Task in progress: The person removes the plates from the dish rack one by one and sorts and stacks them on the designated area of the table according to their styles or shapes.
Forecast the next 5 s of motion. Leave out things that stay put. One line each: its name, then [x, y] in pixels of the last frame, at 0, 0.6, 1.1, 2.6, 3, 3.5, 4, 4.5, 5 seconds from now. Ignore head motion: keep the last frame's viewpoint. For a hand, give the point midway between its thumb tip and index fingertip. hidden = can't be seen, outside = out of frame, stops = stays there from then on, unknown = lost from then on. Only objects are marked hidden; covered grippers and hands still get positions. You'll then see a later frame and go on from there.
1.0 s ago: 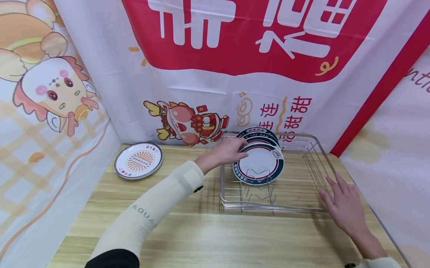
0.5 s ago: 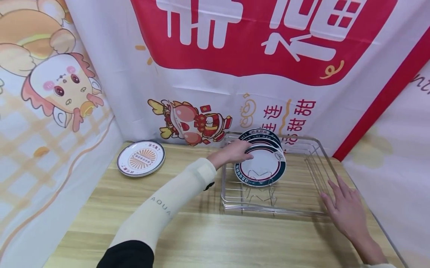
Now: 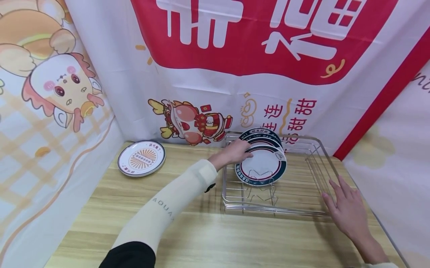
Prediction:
teal-rimmed plate with red ring: [261, 165] [262, 161] [266, 146] [184, 141] [184, 156] [188, 162] [191, 164] [192, 166] [193, 168]
left hand: [248, 156] [247, 153] [244, 140] [166, 139] [166, 154] [171, 161] [173, 164] [173, 168] [172, 172]

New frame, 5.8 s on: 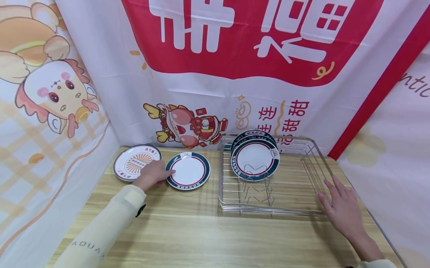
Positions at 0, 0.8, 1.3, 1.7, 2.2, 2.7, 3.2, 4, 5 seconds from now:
teal-rimmed plate with red ring: [187, 171] [177, 169] stops
teal-rimmed plate with red ring: [255, 159] [255, 159] [255, 159] [255, 159] [255, 159] [255, 161] [256, 163] [258, 154] [230, 139]
left hand: [166, 175] [194, 150] [223, 142] [237, 144] [244, 146] [245, 149] [244, 156] [242, 151] [211, 141]

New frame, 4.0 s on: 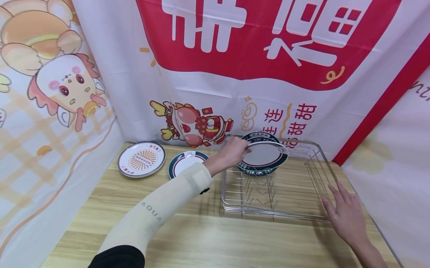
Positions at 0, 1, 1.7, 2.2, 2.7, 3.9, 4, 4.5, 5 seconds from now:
teal-rimmed plate with red ring: [262, 156] [235, 139] [200, 145] [181, 161] [178, 165] [190, 167] [191, 168] [196, 167] [196, 165]
left hand: [247, 152] [216, 141] [183, 145] [166, 161] [162, 165] [170, 168] [171, 169] [173, 171] [173, 162]

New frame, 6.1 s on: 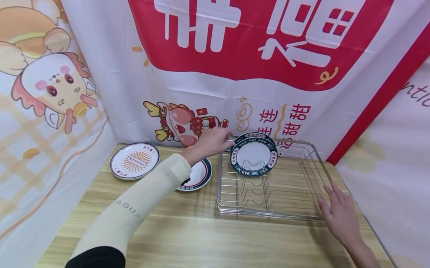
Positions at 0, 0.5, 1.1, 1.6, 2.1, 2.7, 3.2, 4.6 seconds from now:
teal-rimmed plate with white lettering: [253, 156] [254, 157] [255, 159] [254, 156] [255, 146] [244, 130] [222, 133] [177, 212]
left hand: [230, 139] [242, 143] [240, 153] [239, 150] [237, 143] [224, 132] [199, 138] [157, 209]

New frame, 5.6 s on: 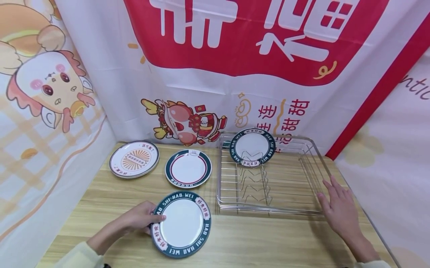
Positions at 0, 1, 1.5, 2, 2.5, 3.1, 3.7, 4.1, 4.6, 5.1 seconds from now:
teal-rimmed plate with white lettering: [253, 147] [253, 147] [253, 147] [253, 147] [253, 147] [253, 147] [252, 144] [253, 146] [254, 141] [256, 125]
left hand: [161, 220] [159, 223] [155, 205] [177, 168] [211, 137] [233, 132] [239, 139] [238, 142] [240, 135] [234, 128]

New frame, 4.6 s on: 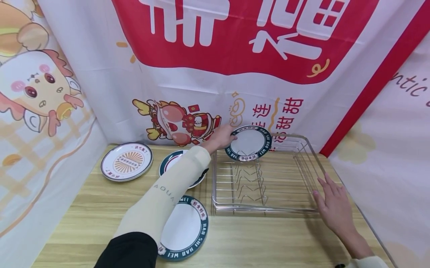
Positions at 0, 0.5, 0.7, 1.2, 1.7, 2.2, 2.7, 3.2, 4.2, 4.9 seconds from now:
teal-rimmed plate with white lettering: [248, 143] [248, 127] [245, 122] [227, 123] [196, 141] [170, 175] [167, 199] [168, 211] [176, 223] [179, 226]
left hand: [235, 134] [229, 128] [225, 124] [208, 122] [171, 145] [147, 176] [148, 196] [147, 208] [152, 223] [153, 226]

